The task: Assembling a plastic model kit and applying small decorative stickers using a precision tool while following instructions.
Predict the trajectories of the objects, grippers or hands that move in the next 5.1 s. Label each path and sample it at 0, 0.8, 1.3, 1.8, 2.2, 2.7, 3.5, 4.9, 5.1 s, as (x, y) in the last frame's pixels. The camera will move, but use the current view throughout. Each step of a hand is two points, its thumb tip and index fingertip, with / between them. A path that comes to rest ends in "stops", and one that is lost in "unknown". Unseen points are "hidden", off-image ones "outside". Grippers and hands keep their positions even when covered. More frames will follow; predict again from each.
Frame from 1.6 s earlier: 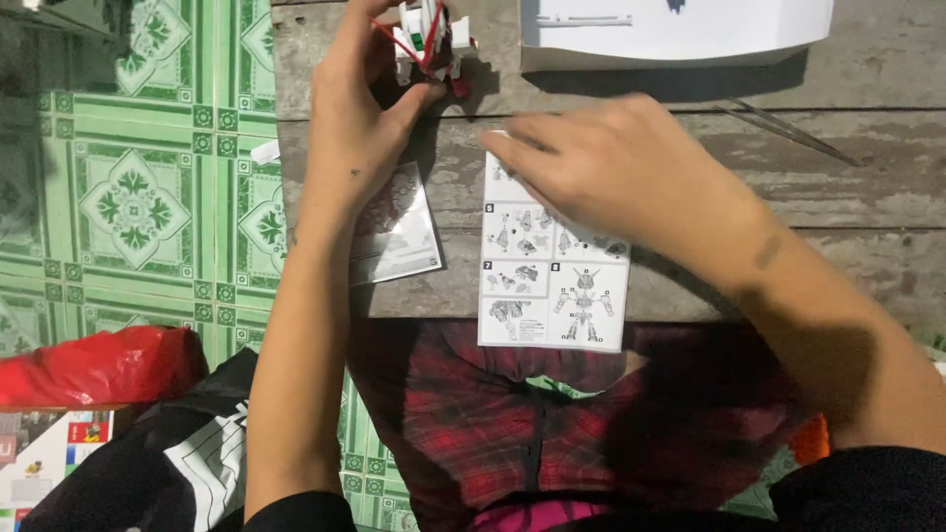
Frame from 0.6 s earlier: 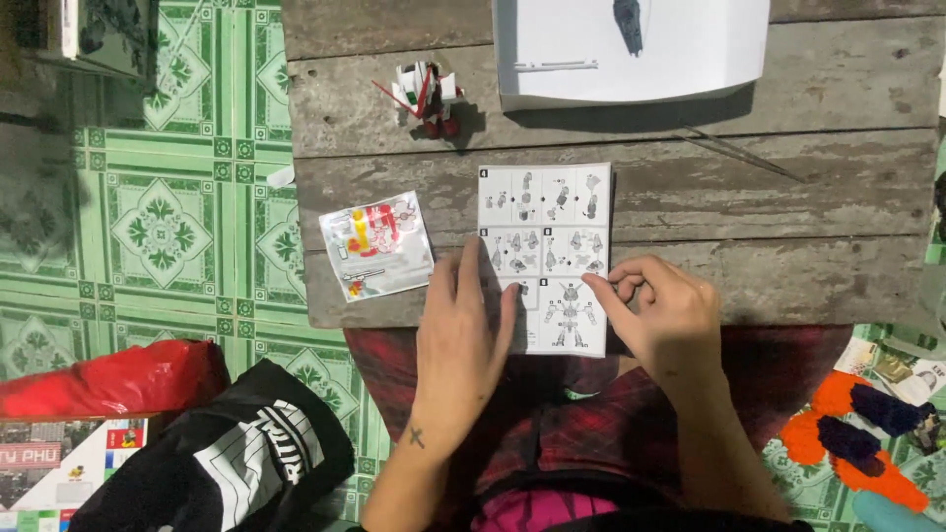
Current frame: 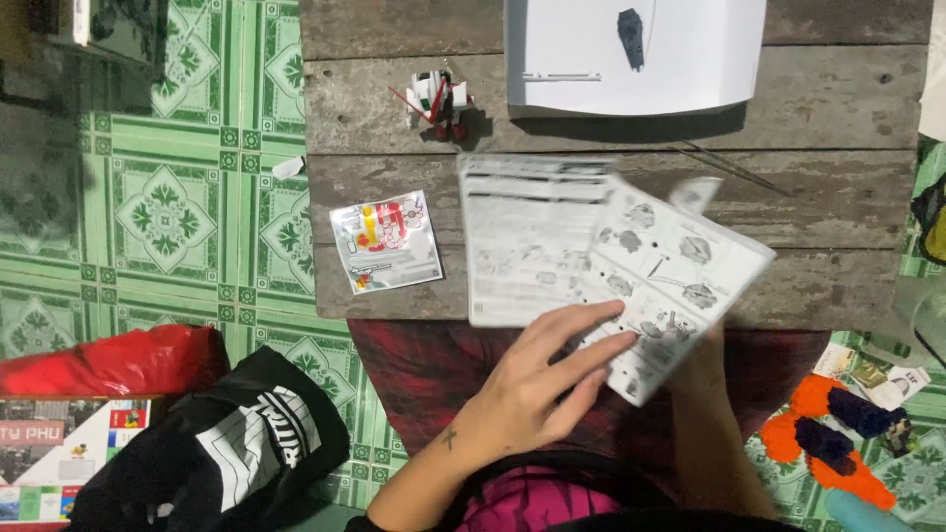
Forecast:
folded instruction sheet: (606, 269) (680, 270) (685, 271) (591, 248) (537, 291) (527, 236) (490, 235) (515, 260) (522, 258)
left hand: (598, 376)/(628, 336) (521, 294)/(499, 239) (503, 299)/(499, 250) (384, 311)/(358, 262) (375, 330)/(342, 277) (380, 291)/(348, 255) (404, 291)/(402, 255) (469, 313)/(462, 296) (470, 309)/(463, 297)
right hand: (650, 298)/(642, 269) (884, 316)/(871, 263) (904, 328)/(887, 291) (834, 313)/(832, 254) (739, 334)/(728, 254) (628, 314)/(720, 224) (614, 289)/(663, 218) (594, 302)/(624, 253) (618, 302)/(626, 267)

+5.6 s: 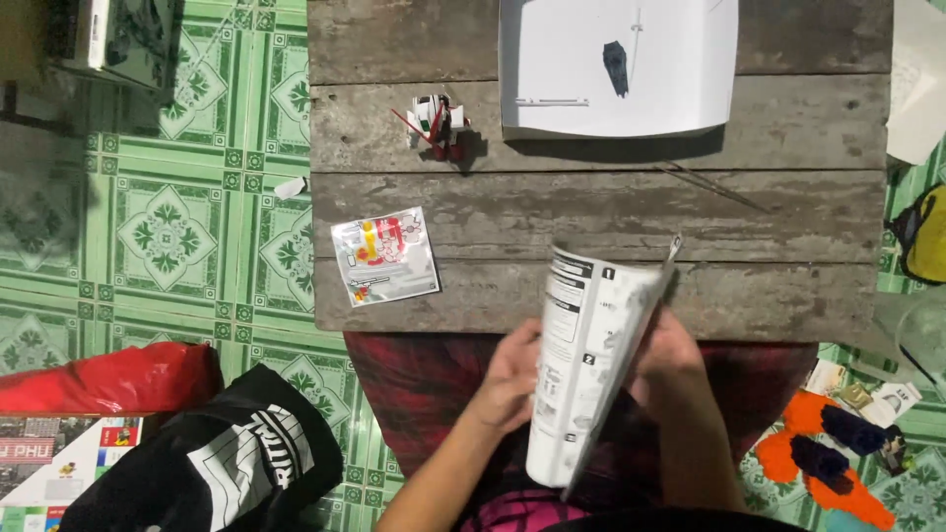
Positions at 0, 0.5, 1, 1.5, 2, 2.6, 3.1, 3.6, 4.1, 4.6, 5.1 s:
folded instruction sheet: (594, 362) (574, 327) (583, 295) (602, 317) (599, 323) (588, 313) (584, 301) (583, 284) (516, 271) (534, 266) (537, 255)
dark plastic shield piece: (615, 68) (615, 68) (615, 68) (615, 68) (615, 68) (615, 68) (615, 68) (615, 68) (615, 68) (603, 52) hidden
left hand: (541, 388)/(550, 331) (517, 327)/(554, 306) (535, 331)/(520, 277) (543, 327)/(500, 272) (547, 343)/(549, 333) (541, 325)/(541, 291) (529, 277)/(534, 270) (522, 280)/(524, 248) (472, 301)/(443, 250) (521, 326)/(508, 277) (527, 321)/(504, 265)
right hand: (622, 365)/(623, 310) (589, 340)/(604, 289) (611, 316)/(636, 279) (637, 353)/(658, 317) (630, 344)/(629, 313) (636, 302)/(659, 268) (634, 291)/(658, 257) (632, 255)/(652, 217) (562, 217)/(572, 173) (609, 77)/(596, 38) (629, 55)/(643, 28)

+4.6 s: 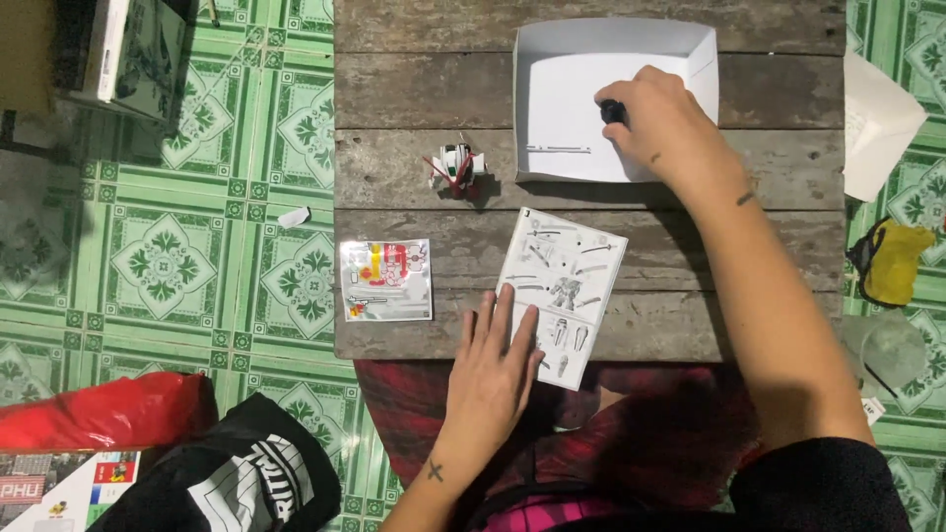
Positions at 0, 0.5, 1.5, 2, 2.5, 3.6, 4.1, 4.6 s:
dark plastic shield piece: (610, 111) hidden hidden hidden hidden hidden (685, 415) (682, 394)
thin white plastic sword: (637, 100) (633, 94) (714, 209) (717, 332) (741, 398) (636, 420) (636, 419) (625, 395)
white plastic scabbard: (559, 149) (559, 149) (627, 167) (609, 322) (601, 375) (588, 408) (585, 400) (572, 379)
left hand: (541, 352)/(530, 306) (546, 348)/(526, 295) (628, 188)/(632, 172) (615, 319)/(617, 292) (609, 394)/(624, 379) (609, 418)/(610, 411) (600, 411)/(597, 394) (579, 392)/(582, 377)
right hand: (615, 132)/(603, 98) (631, 114)/(642, 92) (721, 194)/(724, 182) (718, 318)/(737, 313) (744, 386)/(770, 367) (635, 397)/(630, 389) (645, 398)/(632, 384) (629, 374)/(632, 367)

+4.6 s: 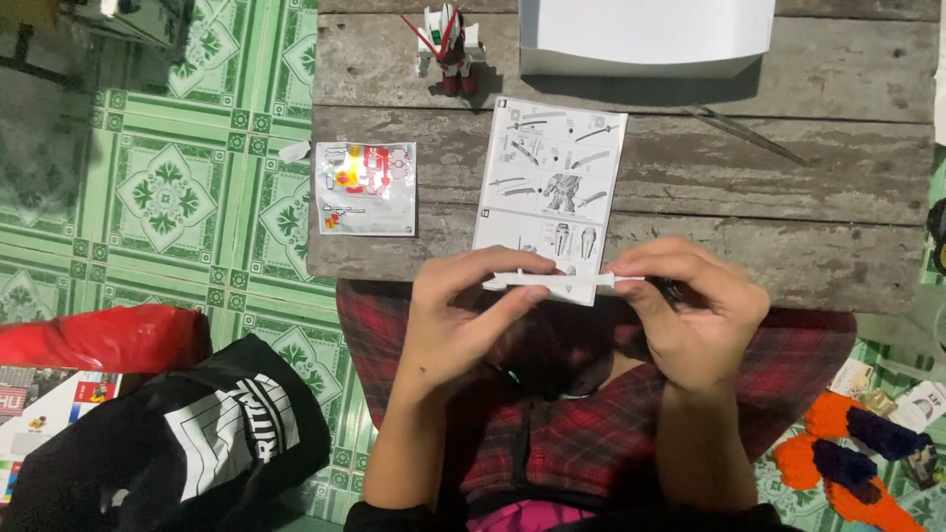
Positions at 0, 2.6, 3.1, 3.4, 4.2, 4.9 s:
foil sticker sheet: (365, 189) (365, 189) (365, 189) (365, 189) (368, 210) (495, 261)
dark plastic shield piece: (668, 291) outside outside stops
thin white plastic sword: (591, 279) outside outside outside hidden hidden
white plastic scabbard: (541, 281) (562, 239) (553, 265) (573, 254) (589, 218) (573, 219)
left hand: (545, 290)/(548, 270) (534, 267)/(534, 240) (546, 283)/(545, 263) (529, 268)/(534, 250) (342, 211)/(312, 187) (455, 278)/(440, 232)
right hand: (609, 276)/(616, 273) outside/(739, 1) (584, 289)/(581, 265) (607, 257)/(602, 245) (593, 234)/(583, 211) (597, 252)/(588, 235)

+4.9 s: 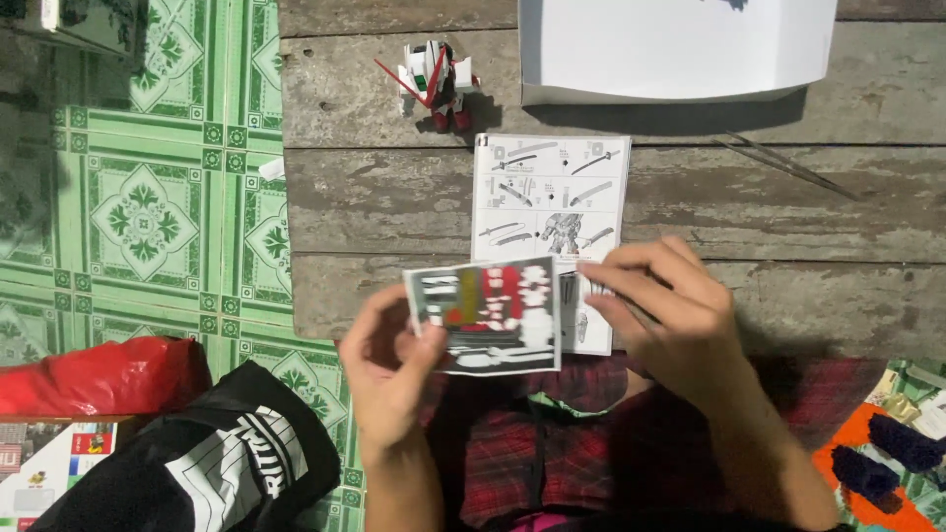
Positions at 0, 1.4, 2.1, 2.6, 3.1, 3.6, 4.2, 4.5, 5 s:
foil sticker sheet: (485, 316) (596, 400) (578, 388) (549, 380) (508, 378) (506, 375) (524, 385) (545, 396) (570, 416)
metal tweezers: (788, 167) (788, 167) (788, 167) (788, 167) (788, 167) (788, 167) (788, 167) (734, 144) (798, 406)
white plastic scabbard: (569, 267) (564, 265) (564, 265) (564, 265) (544, 282) (545, 290) (553, 277) stops
left hand: (442, 338)/(421, 290) (548, 396)/(535, 336) (550, 397)/(532, 330) (522, 386)/(492, 312) (486, 389)/(465, 320) (485, 385)/(457, 314) (502, 392)/(459, 310) (514, 396)/(508, 356) (543, 418)/(530, 376)
right hand: (597, 298)/(586, 279) (660, 386)/(660, 369) (631, 383)/(639, 345) (628, 365)/(626, 337) (562, 286)/(555, 275) (557, 295)/(554, 285) (718, 187)/(727, 160) (759, 151)/(763, 122) (815, 328)/(836, 309)

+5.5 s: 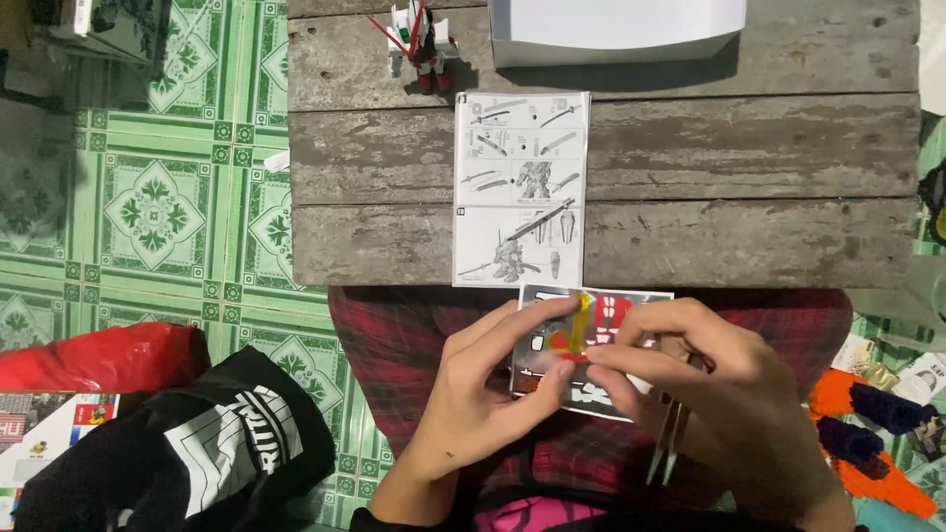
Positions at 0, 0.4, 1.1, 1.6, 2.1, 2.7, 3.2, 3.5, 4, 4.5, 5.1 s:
foil sticker sheet: (588, 347) (587, 343) (569, 350) (572, 348) (569, 346) (566, 341) (567, 336) (563, 336) (565, 338) (566, 339) (575, 330)
metal tweezers: (668, 436) (646, 440) (643, 477) (661, 452) (660, 455) (647, 446) (648, 442) (636, 450) (650, 435) (638, 439) (664, 431)
left hand: (564, 376)/(570, 304) (562, 376)/(508, 295) (569, 396)/(499, 354) (570, 394)/(517, 363) (570, 394)/(511, 355) (575, 387)/(526, 364) (570, 384)/(518, 352) (572, 385)/(519, 357) (573, 380)/(522, 361) (577, 382)/(534, 370) (572, 376)/(521, 357)
right hand: (609, 386)/(599, 355) (595, 378)/(590, 350) (595, 393)/(587, 366) (597, 393)/(593, 372) (593, 391)/(591, 370) (594, 375)/(593, 360) (593, 375)/(592, 356) (588, 376)/(590, 357) (595, 367)/(591, 353) (596, 368)/(595, 352) (603, 381)/(599, 352)

